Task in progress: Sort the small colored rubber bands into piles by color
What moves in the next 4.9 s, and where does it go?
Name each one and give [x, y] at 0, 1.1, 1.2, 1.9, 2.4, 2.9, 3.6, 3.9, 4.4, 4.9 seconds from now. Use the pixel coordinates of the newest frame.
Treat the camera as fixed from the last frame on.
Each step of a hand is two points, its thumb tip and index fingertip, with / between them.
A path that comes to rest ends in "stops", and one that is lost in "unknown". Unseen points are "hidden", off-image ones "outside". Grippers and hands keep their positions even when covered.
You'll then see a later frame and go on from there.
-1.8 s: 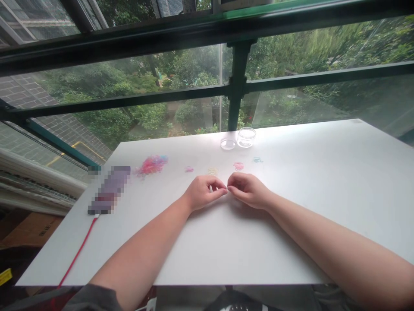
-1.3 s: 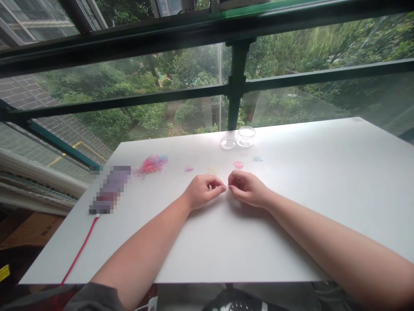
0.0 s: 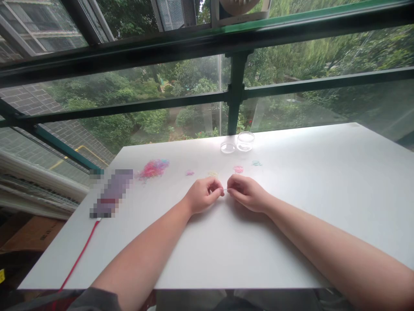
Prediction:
small teal rubber band: [226, 191] [223, 184] [223, 183] [222, 181] [223, 185] [223, 187] [225, 189] stops
left hand: [221, 191]/[221, 193] [218, 188]/[216, 190] [216, 187]/[214, 189] [209, 181]/[206, 185] [215, 187]/[213, 190] [219, 189]/[219, 189] [222, 194]/[222, 193] [221, 193]/[220, 194] [220, 193]/[218, 194] [221, 192]/[216, 196]
right hand: [231, 192]/[232, 193] [234, 186]/[233, 187] [234, 183]/[234, 185] [237, 176]/[237, 178] [233, 185]/[234, 187] [230, 188]/[231, 189] [228, 188]/[231, 190] [228, 191]/[232, 192] [228, 193]/[232, 194] unknown

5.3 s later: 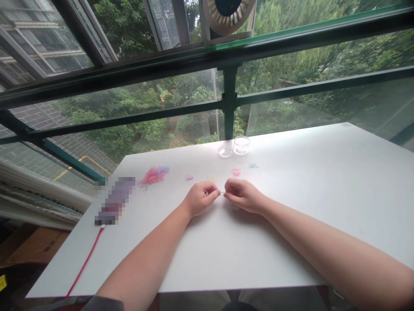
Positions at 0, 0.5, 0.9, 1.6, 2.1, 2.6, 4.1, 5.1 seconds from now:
small teal rubber band: [222, 194] [223, 191] [224, 188] [255, 164] hidden hidden hidden hidden
left hand: [219, 192]/[218, 198] [219, 194]/[218, 196] [218, 195]/[217, 197] [216, 193]/[215, 197] [216, 193]/[215, 196] [217, 194]/[216, 197] [158, 192]/[143, 188] [146, 190]/[145, 185]
right hand: [227, 196]/[231, 196] [227, 191]/[229, 194] [229, 189]/[229, 193] [258, 164]/[255, 165] [266, 154]/[258, 157] [234, 197]/[225, 190] [230, 197]/[241, 202] [230, 196]/[237, 201]

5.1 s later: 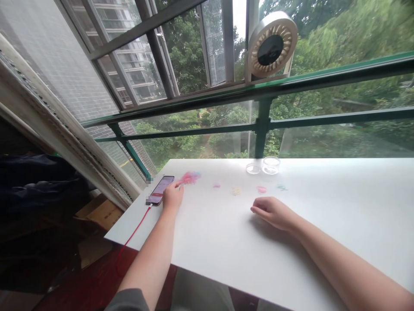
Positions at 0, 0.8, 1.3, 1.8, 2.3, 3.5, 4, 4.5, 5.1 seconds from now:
small pink rubber band: [181, 184] [246, 187] [253, 196] [253, 197] [252, 197] [252, 200] [253, 202] [253, 201] [261, 197]
left hand: [182, 187]/[182, 183] [245, 190]/[244, 189] [251, 197]/[249, 195] [250, 197]/[249, 196] [247, 195]/[246, 194] [248, 200]/[249, 202] [250, 202]/[249, 203] [249, 201]/[249, 203] [241, 195]/[242, 196]
right hand: [253, 209]/[259, 216] [256, 203]/[257, 204] [255, 203]/[256, 201] [255, 201]/[257, 203] [257, 200]/[259, 203] [257, 203]/[259, 206] [256, 204]/[260, 206] [257, 202]/[259, 206] [264, 198]/[265, 201]

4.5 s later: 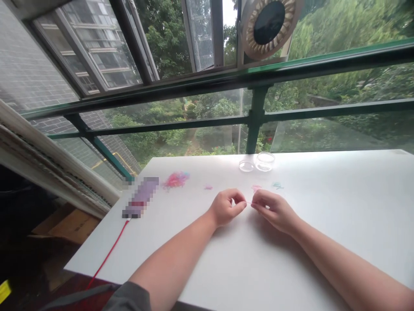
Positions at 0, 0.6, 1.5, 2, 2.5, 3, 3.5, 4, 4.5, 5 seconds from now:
small pink rubber band: [250, 204] [258, 198] [263, 192] [262, 192] [262, 193] [262, 192] hidden hidden hidden hidden
left hand: [245, 204]/[245, 206] [236, 197]/[236, 198] [242, 201]/[242, 204] [242, 201]/[242, 204] [241, 201]/[242, 203] [241, 201]/[242, 203] [241, 201]/[241, 203] stops
right hand: [254, 205]/[257, 209] [261, 199]/[262, 203] [266, 192]/[263, 193] [265, 192]/[264, 194] [266, 193]/[265, 195] [266, 192]/[264, 193] [261, 191]/[260, 180] [259, 186]/[260, 182] [258, 186]/[258, 186] [271, 182]/[263, 177]

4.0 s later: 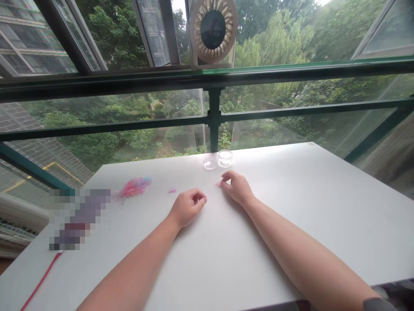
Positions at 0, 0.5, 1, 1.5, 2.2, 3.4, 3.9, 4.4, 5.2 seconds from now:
small pale rubber band: hidden hidden hidden hidden hidden hidden [123, 206] [147, 197] [203, 202]
left hand: [204, 200]/[205, 202] [204, 199]/[204, 201] [203, 199]/[203, 201] [202, 198]/[203, 199] [200, 196]/[202, 196] [128, 209]/[118, 205] [122, 207]/[122, 209] [145, 196]/[148, 198] [201, 202]/[202, 207]
right hand: [221, 182]/[222, 179] [221, 183]/[220, 183] [231, 178]/[225, 174] [222, 184]/[221, 180] [227, 190]/[218, 187] [214, 211]/[227, 214] [214, 210]/[227, 212] [214, 210]/[220, 214] [206, 213]/[207, 206]

